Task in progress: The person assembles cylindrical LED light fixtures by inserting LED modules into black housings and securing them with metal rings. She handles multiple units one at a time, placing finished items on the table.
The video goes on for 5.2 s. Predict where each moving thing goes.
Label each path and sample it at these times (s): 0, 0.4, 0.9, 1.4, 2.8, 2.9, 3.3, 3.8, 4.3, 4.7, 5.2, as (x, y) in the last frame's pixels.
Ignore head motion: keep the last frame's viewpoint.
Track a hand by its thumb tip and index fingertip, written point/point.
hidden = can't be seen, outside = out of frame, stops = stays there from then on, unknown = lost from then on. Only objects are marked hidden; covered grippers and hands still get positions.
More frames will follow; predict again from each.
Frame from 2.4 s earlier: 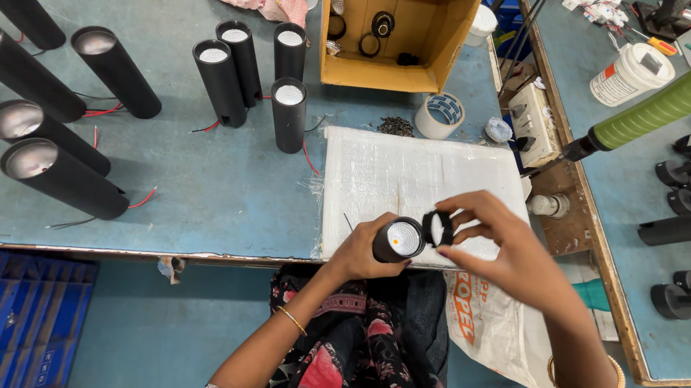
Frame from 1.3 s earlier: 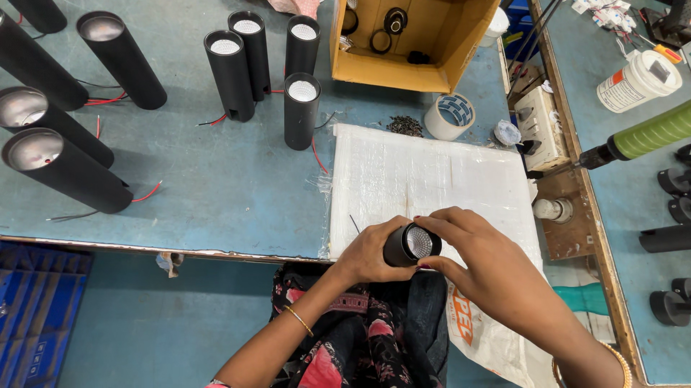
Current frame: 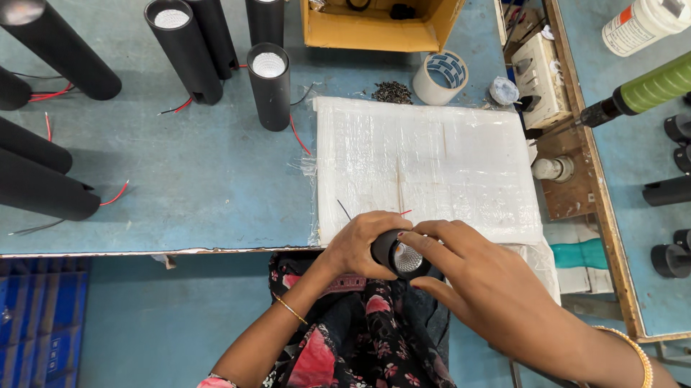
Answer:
black cylindrical light housing: (395, 251) (392, 251) (393, 252) (394, 232) (393, 229) (393, 231) (394, 241) stops
black retaining ring: (410, 257) (408, 256) (407, 253) (408, 232) (414, 231) (412, 236) (409, 246) stops
left hand: (396, 276)/(409, 229) (395, 276)/(408, 227) (396, 276)/(412, 230) (400, 257)/(407, 217) (399, 254)/(411, 213) (397, 257)/(409, 221) (392, 266)/(415, 230) (388, 270)/(414, 237) (389, 272)/(411, 239) (392, 271)/(416, 233) (392, 270)/(416, 231)
right hand: (419, 292)/(402, 231) (417, 290)/(400, 233) (415, 284)/(396, 237) (413, 261)/(395, 212) (422, 267)/(397, 210) (423, 272)/(394, 211) (426, 278)/(389, 224) (420, 282)/(395, 231) (420, 280)/(398, 234) (416, 283)/(397, 226) (415, 279)/(393, 225)

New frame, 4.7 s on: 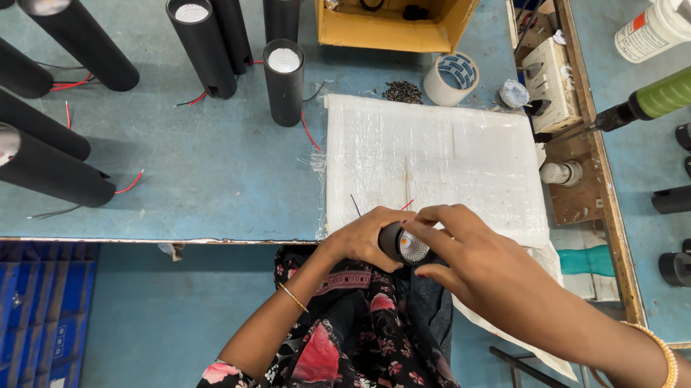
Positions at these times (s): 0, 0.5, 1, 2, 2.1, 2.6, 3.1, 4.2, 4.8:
black cylindrical light housing: (401, 242) (401, 242) (398, 249) (409, 214) (409, 216) (414, 213) (415, 214) (408, 234) (400, 224)
black retaining ring: (416, 245) (415, 243) (411, 252) (422, 208) (418, 213) (418, 211) (418, 212) (409, 232) (402, 223)
left hand: (397, 269)/(421, 232) (397, 267)/(422, 230) (392, 275)/(414, 243) (409, 242)/(410, 173) (423, 244)/(414, 189) (420, 244)/(422, 212) (423, 243)/(422, 213) (405, 233)/(416, 195) (402, 233)/(416, 221)
right hand: (422, 280)/(404, 223) (421, 276)/(401, 221) (419, 282)/(404, 236) (432, 178)/(423, 190) (430, 179)/(421, 191) (431, 190)/(422, 197) (429, 189)/(428, 195) (426, 230)/(417, 210) (422, 226)/(420, 197)

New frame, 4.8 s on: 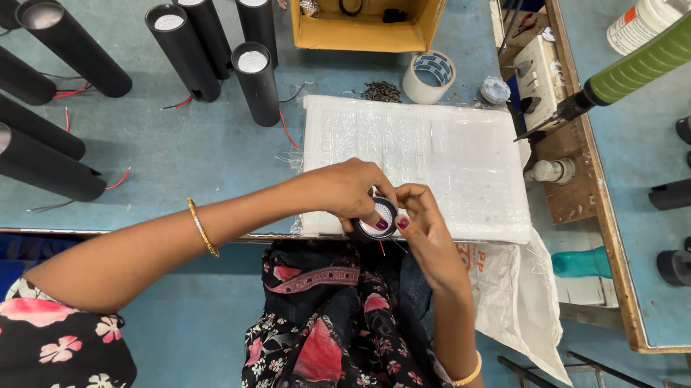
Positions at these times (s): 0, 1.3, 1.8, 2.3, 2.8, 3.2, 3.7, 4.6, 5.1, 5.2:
black cylindrical light housing: (375, 219) (375, 207) (375, 206) (374, 205) (368, 207) (373, 191) (372, 178) (372, 175) (387, 178) (386, 181)
black retaining ring: (377, 218) (376, 205) (376, 204) (376, 199) (367, 201) (372, 188) (372, 175) (373, 171) (399, 176) (398, 179)
left hand: (376, 227)/(393, 216) (370, 211)/(382, 185) (362, 194)/(377, 186) (366, 186)/(379, 183) (356, 201)/(362, 191) (360, 179)/(365, 164) (359, 172)/(362, 153) (364, 158)/(374, 154) (396, 214)/(392, 155) (391, 215)/(391, 163)
right hand: (394, 220)/(395, 192) (395, 201)/(390, 203) (393, 195)/(389, 206) (392, 193)/(389, 204) (388, 200)/(387, 200) (384, 191)/(383, 181) (389, 168)/(384, 160) (385, 173)/(385, 163) (420, 177)/(407, 166) (421, 182)/(406, 171)

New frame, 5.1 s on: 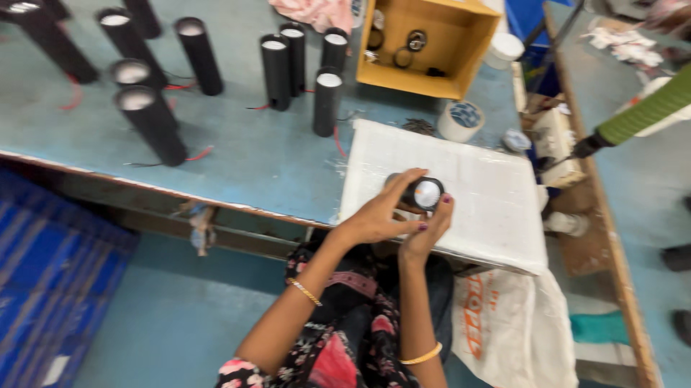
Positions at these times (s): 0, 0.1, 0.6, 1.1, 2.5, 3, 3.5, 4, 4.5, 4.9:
black cylindrical light housing: (418, 193) (416, 195) (280, 142) (291, 90) stops
black retaining ring: (428, 194) (427, 196) (281, 131) (291, 72) hidden hidden hidden hidden hidden hidden
silver reflector cup: (416, 41) (416, 41) (416, 41) (416, 41) (416, 41) hidden hidden hidden (415, 174) (414, 219)
black retaining ring: (403, 57) (403, 57) (403, 57) (403, 57) (407, 53) (415, 49) (420, 70) stops
left hand: (422, 225)/(427, 170) (418, 225)/(424, 177) (302, 153)/(271, 120) (309, 88)/(284, 68) (411, 85)/(404, 61) (409, 59)/(404, 24) (396, 62)/(398, 51) (403, 50)/(404, 37) (402, 166)/(409, 170) (401, 221)/(404, 207)
right hand: (446, 199)/(434, 190) (446, 204)/(433, 194) (406, 191)/(403, 195) (390, 199)/(396, 199) (379, 209)/(383, 206) (374, 197)/(379, 194) (374, 207)/(380, 204) (378, 205)/(384, 200) (425, 213)/(429, 194) (406, 232)/(416, 210)

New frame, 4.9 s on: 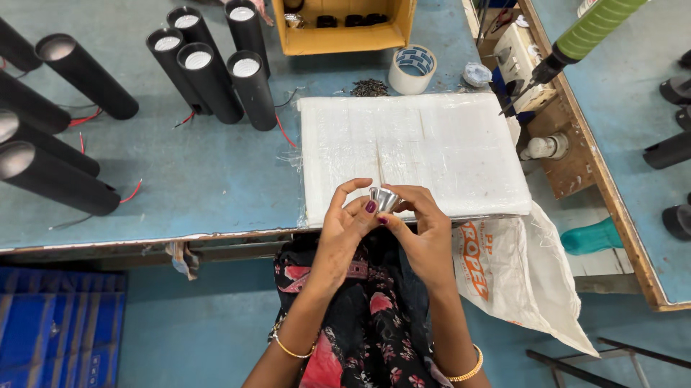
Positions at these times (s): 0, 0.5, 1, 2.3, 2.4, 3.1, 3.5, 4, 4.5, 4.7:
black cylindrical light housing: (57, 179) (57, 179) (57, 179) (66, 162) (85, 181) (383, 184) (354, 203) (384, 219) (395, 235) (395, 233)
silver reflector cup: (383, 199) (376, 225) (387, 259) (449, 177) (448, 179) (437, 195) (420, 208) (446, 200) (414, 221) (431, 217)
left hand: (370, 204)/(372, 185) (373, 226)/(378, 201) (381, 261)/(384, 209) (110, 152)/(49, 161) (133, 163)/(70, 170) (400, 210)/(389, 177) (373, 227)/(370, 212) (392, 242)/(394, 206) (402, 259)/(409, 214) (396, 261)/(408, 215)
right hand: (379, 214)/(385, 187) (375, 242)/(382, 218) (393, 277)/(382, 235) (447, 179)/(453, 161) (452, 178)/(454, 166) (444, 198)/(439, 187) (420, 213)/(418, 193) (449, 207)/(449, 188) (416, 250)/(422, 203) (429, 245)/(435, 196)

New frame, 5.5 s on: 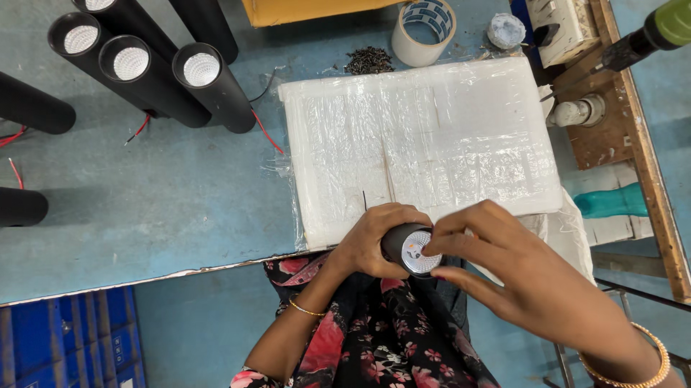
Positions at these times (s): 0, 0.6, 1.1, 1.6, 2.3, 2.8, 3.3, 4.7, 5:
black cylindrical light housing: (408, 248) (410, 244) (413, 241) (417, 239) (421, 240) (423, 234) (420, 231) (434, 227) (434, 224)
silver reflector cup: (421, 251) (422, 250) (425, 246) (427, 243) (430, 241) (432, 233) (428, 230) (446, 224) (447, 221)
black retaining ring: hidden hidden hidden hidden hidden hidden outside outside (339, 73)
left hand: (408, 273)/(426, 226) (412, 271)/(430, 222) (416, 267)/(433, 219) (418, 267)/(435, 218) (422, 266)/(437, 217) (420, 260)/(432, 211) (417, 258)/(429, 210) (433, 255)/(444, 210) (433, 253)/(445, 206)
right hand: (437, 286)/(425, 255) (434, 274)/(422, 232) (427, 271)/(432, 234) (431, 265)/(430, 230) (441, 260)/(431, 228) (431, 127)/(436, 120) outside outside (358, 69)/(366, 57)

